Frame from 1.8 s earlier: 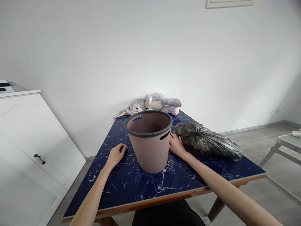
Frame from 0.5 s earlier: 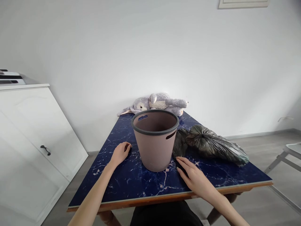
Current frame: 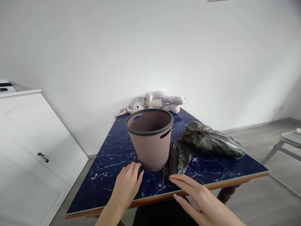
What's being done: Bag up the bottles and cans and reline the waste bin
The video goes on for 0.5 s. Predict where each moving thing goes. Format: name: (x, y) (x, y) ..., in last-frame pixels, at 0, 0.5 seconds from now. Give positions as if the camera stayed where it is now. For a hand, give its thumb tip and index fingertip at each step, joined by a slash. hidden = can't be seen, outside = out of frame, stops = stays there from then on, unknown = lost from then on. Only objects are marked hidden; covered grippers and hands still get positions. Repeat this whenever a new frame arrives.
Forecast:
empty black bin liner: (179, 157) (175, 177)
left hand: (142, 173)/(144, 167) (158, 187)/(164, 191)

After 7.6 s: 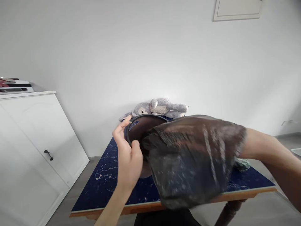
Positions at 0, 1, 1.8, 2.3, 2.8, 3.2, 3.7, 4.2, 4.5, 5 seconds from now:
mauve plastic waste bin: (144, 144) (156, 154) stops
empty black bin liner: hidden (163, 132) (156, 123) (157, 125) (158, 125) (157, 130) (155, 126) (156, 129) (157, 129) (157, 136)
left hand: (136, 140)/(130, 124) (141, 122)/(142, 116) (136, 111)/(139, 117) (141, 114)/(136, 109) (151, 116)/(147, 123) (146, 115)/(143, 120) (138, 112)/(136, 111) (137, 119)/(135, 120) (137, 122)/(138, 124) (139, 155)/(138, 156)

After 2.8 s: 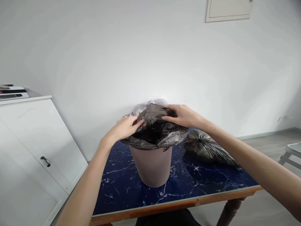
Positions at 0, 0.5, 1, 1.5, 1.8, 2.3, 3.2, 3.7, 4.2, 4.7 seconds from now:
mauve plastic waste bin: (152, 158) (152, 158) (152, 158) (152, 158) (152, 158) (152, 158) (154, 165) (169, 132) (180, 126) (181, 127)
empty black bin liner: (153, 128) (153, 133) (151, 128) (152, 131) (152, 132) (152, 139) (150, 140) (168, 117) (180, 113) (186, 113)
left hand: (146, 119)/(143, 126) (141, 118)/(139, 123) (133, 115)/(132, 114) (133, 122)/(132, 123) (132, 126)/(134, 128) (134, 159)/(133, 161) (146, 163)/(130, 139) (138, 169)/(131, 156) (138, 173)/(134, 161) (139, 178)/(138, 165)
right hand: (163, 117)/(162, 110) (149, 124)/(156, 127) (151, 113)/(155, 118) (165, 119)/(166, 121) (169, 124)/(167, 123) (179, 154)/(178, 155) (159, 152)/(159, 143) (170, 120)/(171, 115) (182, 116)/(183, 109) (170, 170)/(167, 161)

